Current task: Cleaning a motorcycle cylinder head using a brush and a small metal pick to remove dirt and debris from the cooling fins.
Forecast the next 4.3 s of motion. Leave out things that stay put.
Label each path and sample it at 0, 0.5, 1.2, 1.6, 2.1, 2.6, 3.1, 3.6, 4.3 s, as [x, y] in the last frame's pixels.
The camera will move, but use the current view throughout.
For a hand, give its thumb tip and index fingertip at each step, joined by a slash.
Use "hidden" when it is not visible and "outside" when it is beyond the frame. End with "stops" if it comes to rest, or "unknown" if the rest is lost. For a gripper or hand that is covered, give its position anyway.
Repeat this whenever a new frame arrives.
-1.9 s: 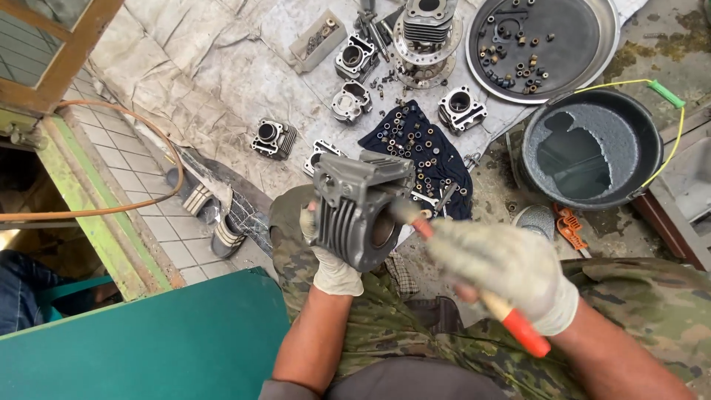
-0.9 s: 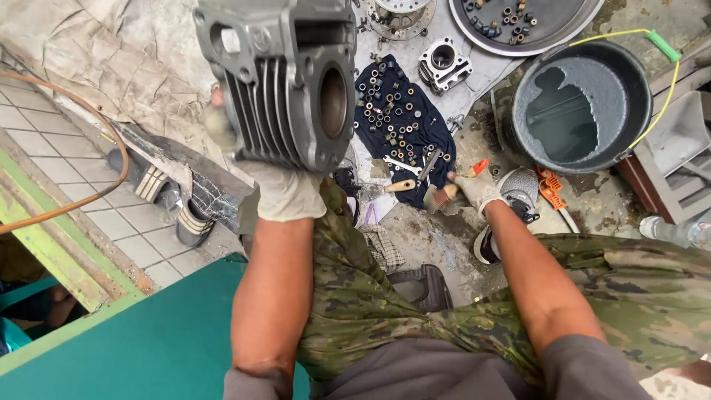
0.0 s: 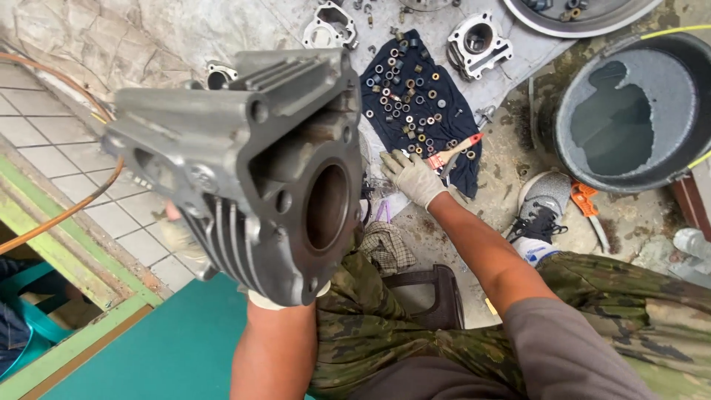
finned metal cylinder head: [244, 172] [293, 151] [405, 204] [414, 218] [428, 240] [414, 226] [408, 216] [404, 212] [416, 244]
dark sandpaper piece: [389, 169] [420, 116] hidden hidden hidden hidden hidden hidden hidden
left hand: [198, 166]/[215, 139] [217, 197]/[232, 171] [334, 190]/[353, 168] [347, 208]/[372, 178] [366, 227]/[398, 190] [346, 218]/[373, 183] [338, 211]/[363, 180] [342, 200]/[367, 171] [347, 215]/[371, 192]
right hand: [397, 175]/[386, 167] [425, 125]/[426, 109] [488, 320]/[456, 282] [503, 327]/[459, 285] [485, 317]/[455, 290] [474, 353]/[442, 322] [479, 338]/[446, 313] [467, 332]/[435, 304] [483, 339]/[446, 322]

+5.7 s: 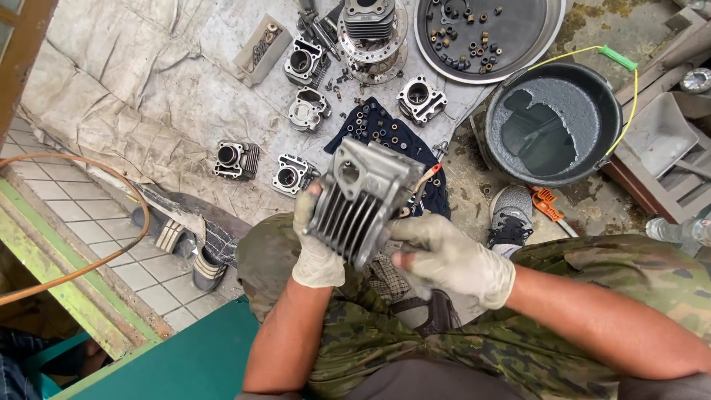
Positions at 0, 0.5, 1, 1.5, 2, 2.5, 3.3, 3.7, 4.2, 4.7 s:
finned metal cylinder head: [362, 202] [355, 192] [371, 192] [393, 136] [387, 170] [377, 181] [362, 202] [367, 191] [313, 167] [330, 171]
dark sandpaper piece: hidden hidden hidden hidden hidden hidden [488, 121] [480, 115] [472, 110] [416, 172]
left hand: [313, 188]/[324, 183] [305, 180]/[322, 172] [327, 180]/[335, 180] [341, 127]/[361, 117] [344, 151]/[359, 139] [329, 174]/[342, 158] [303, 169]/[318, 159] [315, 191]/[331, 187] [257, 169]/[279, 158] [296, 175]/[303, 174]
right hand: [396, 262]/[371, 250] [396, 239]/[369, 224] [397, 242]/[381, 237] [422, 186]/[408, 179] [435, 232]/[409, 213] [405, 226]/[402, 238] [514, 152]/[513, 118] [411, 246]/[379, 212] [489, 111]/[491, 88] [425, 180]/[415, 174]

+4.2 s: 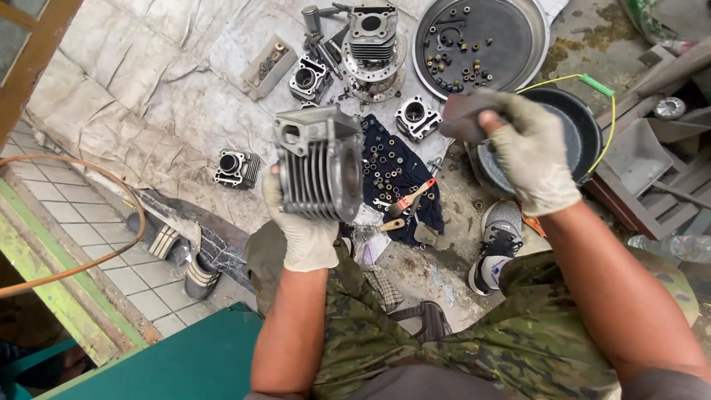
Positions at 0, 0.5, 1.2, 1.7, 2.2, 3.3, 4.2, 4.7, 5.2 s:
finned metal cylinder head: [319, 164] [334, 169] [306, 163] [309, 167] [305, 160] [342, 173] [354, 169] stops
paintbrush with orange-tipped handle: [412, 197] [412, 197] [412, 197] [386, 161] [388, 184] [444, 196] [450, 206] [434, 231] [421, 263]
dark sandpaper piece: [464, 117] [412, 177] [425, 234] hidden hidden hidden hidden hidden hidden
left hand: [267, 164]/[287, 155] [302, 171]/[308, 172] [265, 165]/[282, 160] [271, 164]/[285, 164] [270, 156]/[284, 162] [336, 176]/[311, 157] [347, 173]/[320, 155] [338, 171]/[315, 157] [344, 170]/[321, 158]
right hand: [480, 118]/[481, 98] [421, 185]/[411, 180] [430, 221]/[439, 212] [422, 204]/[412, 189] [421, 214]/[427, 205] [433, 191]/[443, 173] [431, 188]/[419, 160] [411, 228]/[397, 197] [407, 246]/[383, 225]

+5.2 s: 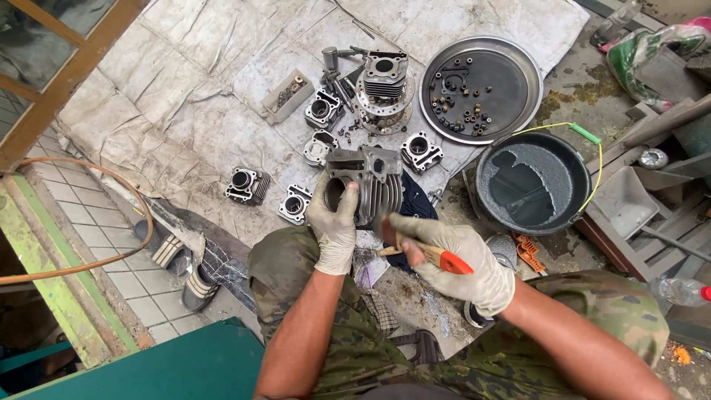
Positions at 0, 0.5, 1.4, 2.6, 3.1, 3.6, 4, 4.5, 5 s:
finned metal cylinder head: [364, 186] [368, 184] [364, 191] [364, 202] [332, 188] [340, 191] [345, 184] [357, 188] [445, 216]
paintbrush with orange-tipped handle: [428, 248] [432, 247] [473, 182] [487, 167] [418, 222] hidden hidden hidden hidden
beige sandpaper piece: [425, 261] [425, 261] [425, 261] [425, 261] [425, 261] [425, 261] [422, 259] [422, 226] [554, 146]
left hand: [358, 183]/[338, 172] [362, 184]/[336, 167] [356, 189]/[336, 174] [347, 209]/[332, 177] [307, 194]/[300, 169] [312, 197]/[300, 174] [325, 190]/[310, 169] [333, 197]/[315, 171] [427, 217]/[412, 181]
right hand: [413, 250]/[391, 231] [416, 253]/[406, 219] [453, 177]/[444, 160] [468, 167]/[477, 162] [413, 230]/[415, 224] [437, 274]/[441, 266] [422, 262]/[435, 258] [415, 229]/[420, 226] [565, 181]/[551, 138]

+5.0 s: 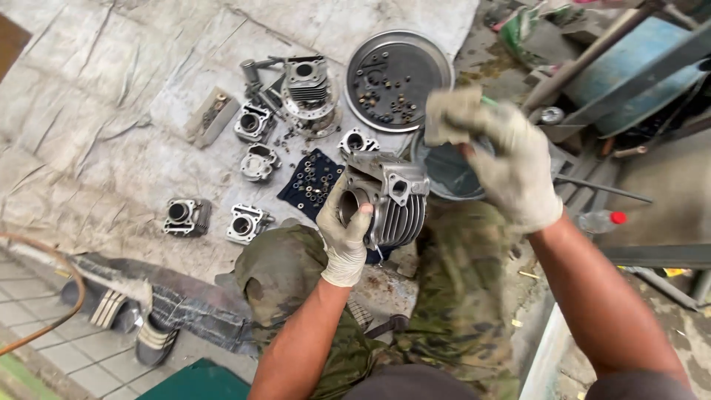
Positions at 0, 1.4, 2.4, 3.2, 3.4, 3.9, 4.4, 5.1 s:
finned metal cylinder head: [384, 201] [424, 234] stops
beige sandpaper piece: [451, 116] [502, 221] [507, 221] [498, 222] [517, 219] [511, 221] [504, 226] [520, 227]
left hand: [367, 205]/[348, 175] [425, 260]/[389, 214] [430, 258]/[394, 210] [432, 257]/[394, 209] [433, 258]/[396, 209] [430, 259]/[394, 211] [434, 257]/[395, 211] [423, 257]/[391, 211]
right hand: [473, 147]/[452, 111] [472, 245]/[470, 232] [477, 234]/[473, 223] [459, 230]/[454, 228] [484, 224]/[481, 223] [467, 231]/[462, 230] stops

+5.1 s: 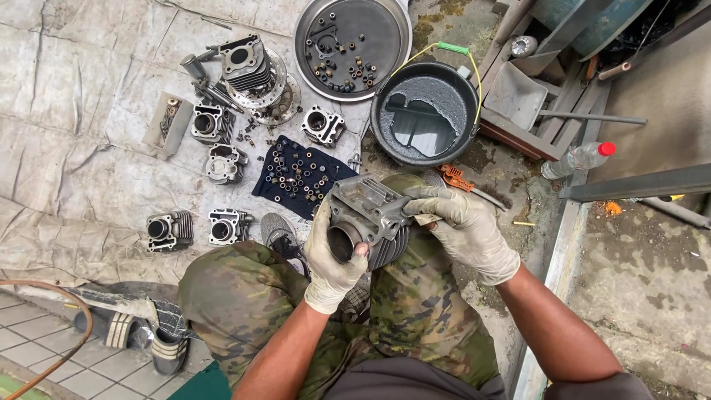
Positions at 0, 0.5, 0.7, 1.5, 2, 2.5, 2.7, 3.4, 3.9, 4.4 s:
right hand: [410, 214]/[404, 208] [420, 206]/[416, 201] [416, 211]/[412, 206] [415, 203]/[411, 201] [420, 203]/[417, 201] [407, 211]/[406, 206] [411, 210]/[414, 206] [423, 213]/[415, 198] [410, 217]/[400, 210] [416, 214]/[407, 212]

